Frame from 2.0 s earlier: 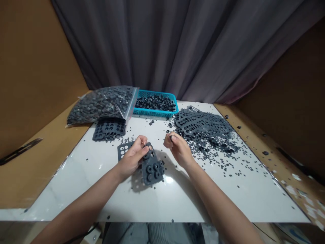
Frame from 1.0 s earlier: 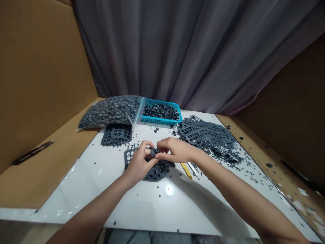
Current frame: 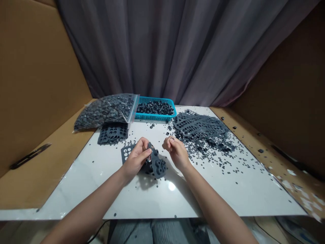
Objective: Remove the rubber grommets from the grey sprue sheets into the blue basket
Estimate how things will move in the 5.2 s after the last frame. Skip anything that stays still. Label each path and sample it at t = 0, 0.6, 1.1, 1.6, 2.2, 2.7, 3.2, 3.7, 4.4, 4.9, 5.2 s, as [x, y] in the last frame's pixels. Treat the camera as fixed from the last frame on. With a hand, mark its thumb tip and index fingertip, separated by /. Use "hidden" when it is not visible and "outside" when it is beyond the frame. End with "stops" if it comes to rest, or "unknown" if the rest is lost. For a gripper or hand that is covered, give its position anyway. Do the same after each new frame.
grey perforated rubber sprue sheet: [153, 163] [156, 166] [151, 162] [130, 143] [142, 132] [155, 161] [158, 146] [162, 129] [159, 126] [162, 124] [156, 124]
left hand: [152, 149]/[146, 149] [160, 158]/[151, 152] [153, 150]/[147, 149] [128, 127]/[128, 126] [130, 108]/[132, 107] [152, 118]/[159, 122] [150, 156]/[151, 159] [161, 110]/[156, 126] [158, 109]/[154, 122] [154, 106]/[146, 123] [152, 106]/[149, 121]
right hand: [168, 140]/[168, 150] [157, 155]/[164, 162] [170, 141]/[173, 152] [161, 102]/[161, 104] [154, 99]/[154, 96] [163, 157]/[158, 148] [161, 135]/[163, 136] [159, 126]/[171, 126] [160, 110]/[166, 123] [164, 107]/[161, 117] [162, 106]/[163, 119]

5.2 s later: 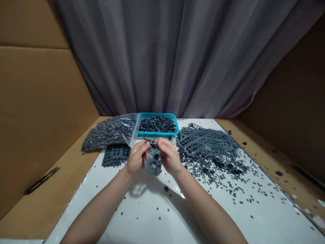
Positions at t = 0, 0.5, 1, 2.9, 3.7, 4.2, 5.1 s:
grey perforated rubber sprue sheet: [153, 159] [152, 164] [140, 193] [148, 165] [153, 165] [151, 161] [152, 163]
small black rubber grommet: hidden hidden hidden hidden [171, 151] [185, 141] hidden
left hand: [148, 141]/[147, 153] [156, 157]/[149, 165] [144, 145]/[143, 153] [149, 139]/[150, 143] [151, 140]/[151, 146] [148, 135]/[147, 142] [150, 137]/[149, 142]
right hand: [159, 140]/[161, 149] [151, 147]/[156, 157] [168, 137]/[169, 151] [167, 141]/[170, 152] [166, 154]/[167, 158] [197, 133]/[184, 154] [173, 145]/[183, 152]

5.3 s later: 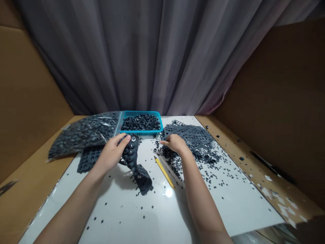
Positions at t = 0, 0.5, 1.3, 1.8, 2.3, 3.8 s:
grey perforated rubber sprue sheet: [134, 163] [127, 160] [126, 145] [123, 166] [120, 166] [115, 167]
left hand: [131, 136]/[131, 143] [123, 135]/[124, 137] [124, 144]/[125, 136] [133, 144]/[132, 148] [123, 136]/[122, 138] [114, 133]/[112, 137]
right hand: [159, 141]/[169, 146] [165, 152]/[162, 153] [143, 118]/[145, 115] [128, 151]/[140, 148] [134, 145]/[142, 153] [155, 129]/[157, 141]

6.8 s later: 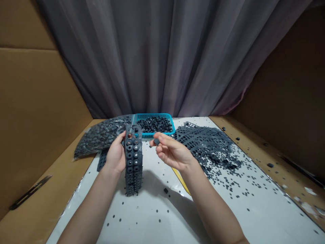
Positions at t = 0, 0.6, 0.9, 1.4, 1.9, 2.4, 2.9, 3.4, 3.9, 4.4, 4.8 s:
grey perforated rubber sprue sheet: [134, 160] [137, 155] [143, 154] [147, 166] [153, 164] [152, 165] [143, 166] [151, 151] [144, 160] [142, 163] [141, 165]
left hand: [128, 133]/[132, 135] [136, 135]/[132, 135] [139, 136]/[138, 133] [147, 141]/[146, 140] [156, 153]/[157, 143] [154, 149]/[154, 154] [150, 146]/[148, 151] [154, 150]/[153, 148] [150, 148]/[148, 149] [149, 148]/[145, 150] [144, 153]/[140, 146]
right hand: [159, 137]/[155, 137] [155, 141]/[159, 141] [163, 143]/[163, 139] [148, 150]/[154, 150] [161, 145]/[169, 152] [156, 160]/[164, 153] [151, 153]/[158, 159] [159, 144]/[158, 147] [156, 152]/[157, 148] [152, 158]/[161, 162] [149, 152]/[158, 159]

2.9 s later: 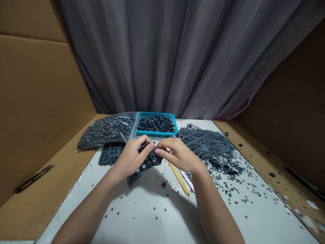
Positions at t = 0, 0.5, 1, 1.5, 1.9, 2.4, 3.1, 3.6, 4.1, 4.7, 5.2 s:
grey perforated rubber sprue sheet: [146, 163] [155, 148] [147, 157] [145, 160] [145, 161] [145, 161] [139, 156] [140, 154] [144, 172] [137, 154] [141, 157]
left hand: [154, 144]/[151, 148] [158, 148]/[156, 146] [153, 145]/[151, 146] [153, 146]/[148, 148] [148, 150]/[144, 143] [139, 141]/[134, 138] [136, 136]/[132, 135] [146, 142]/[134, 147] [144, 152]/[140, 141] [139, 134]/[135, 134] [147, 139]/[142, 137]
right hand: [155, 150]/[160, 157] [163, 142]/[161, 145] [159, 150]/[160, 146] [155, 156]/[164, 160] [153, 149]/[161, 157] [167, 133]/[170, 146] [172, 138]/[164, 151] [150, 155]/[156, 155] [154, 148]/[158, 155] [181, 127]/[170, 142] [165, 134]/[165, 133]

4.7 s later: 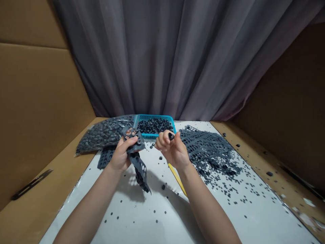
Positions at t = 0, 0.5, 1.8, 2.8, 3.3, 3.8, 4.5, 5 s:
grey perforated rubber sprue sheet: [136, 156] [140, 159] [142, 157] [145, 160] [142, 157] [143, 154] [145, 158] [135, 149]
left hand: [138, 136]/[135, 136] [146, 141]/[141, 139] [148, 147]/[146, 144] [148, 145]/[143, 140] [147, 141]/[142, 140] [147, 142]/[149, 147] [150, 147]/[145, 142] [137, 135]/[131, 135]
right hand: [178, 129]/[169, 144] [164, 136]/[163, 135] [151, 159]/[156, 155] [171, 134]/[171, 144] [173, 134]/[164, 147] [148, 148]/[156, 154] [153, 145]/[159, 154] [169, 131]/[166, 145]

